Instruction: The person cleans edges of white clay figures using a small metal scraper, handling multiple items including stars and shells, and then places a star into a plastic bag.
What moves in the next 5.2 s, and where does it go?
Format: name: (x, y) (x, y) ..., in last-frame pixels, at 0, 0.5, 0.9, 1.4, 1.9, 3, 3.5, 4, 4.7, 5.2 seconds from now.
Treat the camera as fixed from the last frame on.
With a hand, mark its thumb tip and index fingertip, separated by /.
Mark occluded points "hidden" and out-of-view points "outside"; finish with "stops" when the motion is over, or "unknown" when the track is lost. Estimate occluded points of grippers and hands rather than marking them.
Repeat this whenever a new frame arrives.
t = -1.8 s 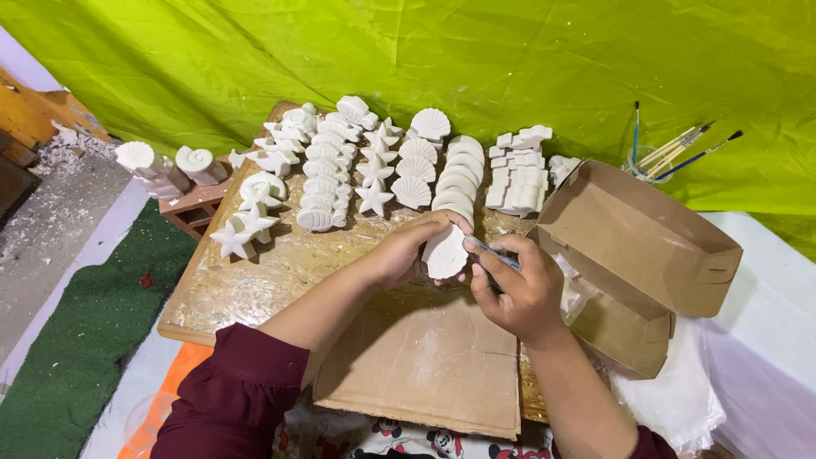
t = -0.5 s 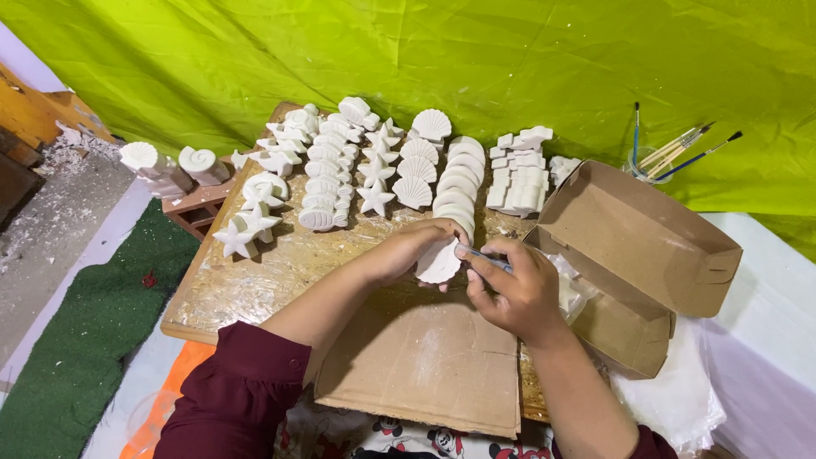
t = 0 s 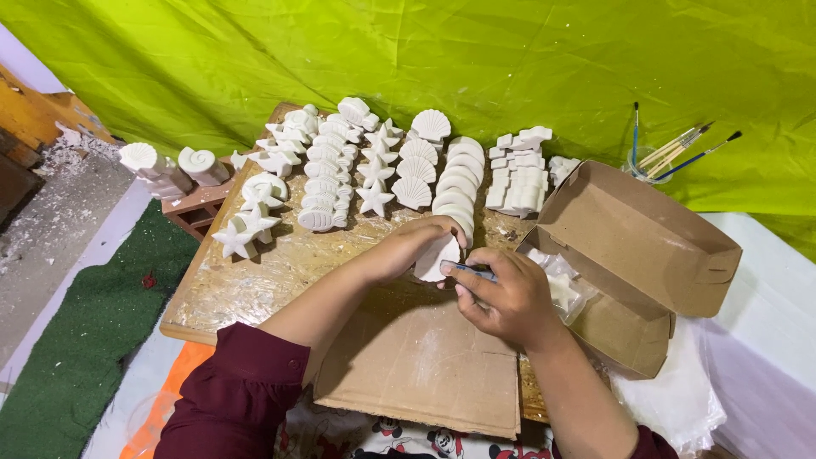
white clay scallop shell: (436, 259) (432, 275) (434, 277) (436, 277) (438, 271) (437, 259) (440, 266) (443, 272) (444, 261) (446, 271)
small metal scraper: (472, 270) (479, 261) (480, 261) (481, 261) (481, 260) (485, 255) stops
left hand: (446, 224)/(468, 233) (456, 212)/(464, 228) (447, 211)/(458, 228) (446, 207)/(451, 229) (439, 199)/(460, 240) (430, 198)/(464, 232) (441, 207)/(462, 242) (444, 203)/(449, 223) (425, 197)/(465, 237) (441, 196)/(457, 221)
right hand: (463, 284)/(453, 273) (470, 275)/(462, 262) (470, 275)/(460, 261) (470, 273)/(464, 262) (469, 271)/(463, 258) (472, 268)/(466, 255) (470, 268)/(464, 256) (470, 267)/(465, 254) stops

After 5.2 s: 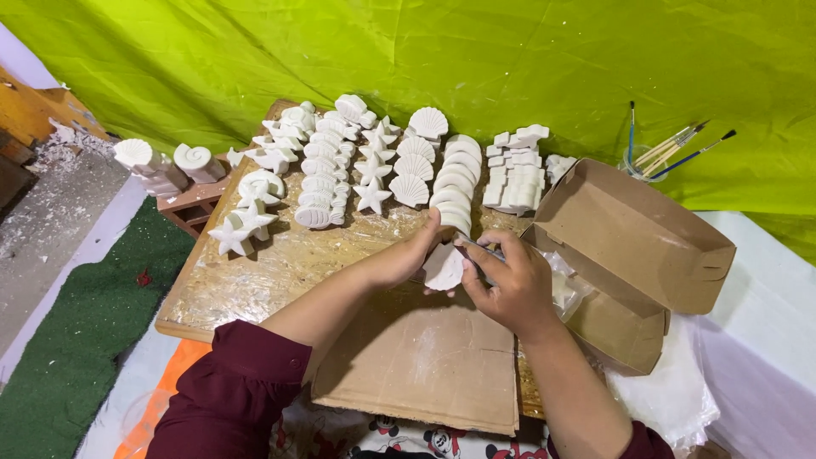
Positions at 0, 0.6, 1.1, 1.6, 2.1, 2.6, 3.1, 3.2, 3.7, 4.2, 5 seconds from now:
white clay scallop shell: (444, 268) (445, 265) (445, 244) (446, 238) (450, 248) (454, 251) (452, 247) (453, 252) (449, 227) stops
small metal scraper: (479, 247) (480, 244) (483, 244) (484, 242) (486, 240) (488, 238) (488, 238) (487, 238) (491, 238) (490, 238) (503, 232)
left hand: (438, 192)/(454, 218) (425, 201)/(454, 228) (406, 191)/(461, 223) (413, 192)/(458, 211) (433, 206)/(464, 225) (439, 210)/(469, 225) (435, 209)/(465, 222) (443, 214)/(472, 227) (421, 198)/(458, 202) (418, 199)/(454, 200) (451, 227)/(452, 194)
right hand: (470, 262)/(468, 253) (471, 257)/(467, 245) (477, 255)/(473, 244) (476, 255)/(475, 246) (479, 254)/(477, 244) (482, 252)/(480, 243) (482, 252)/(482, 244) (481, 254)/(481, 244) (485, 251)/(482, 242) (481, 251)/(480, 242) (496, 249)/(496, 239)

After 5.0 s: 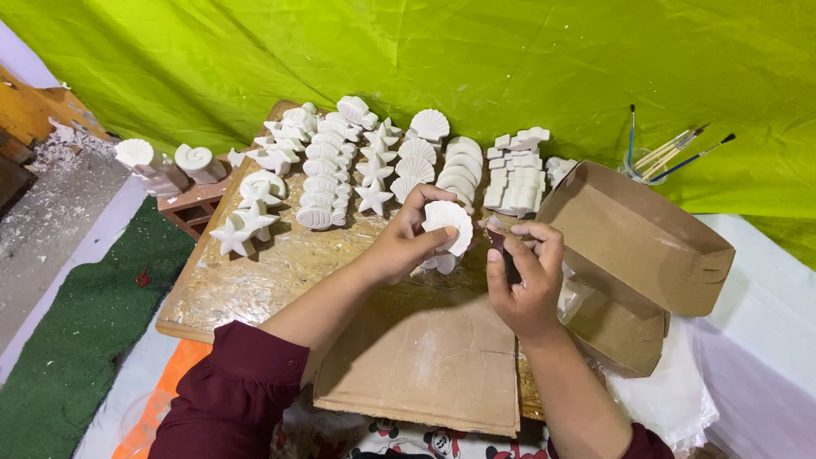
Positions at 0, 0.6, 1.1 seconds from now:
left hand: (453, 228)/(455, 195) (453, 225)/(455, 198) (417, 193)/(455, 214)

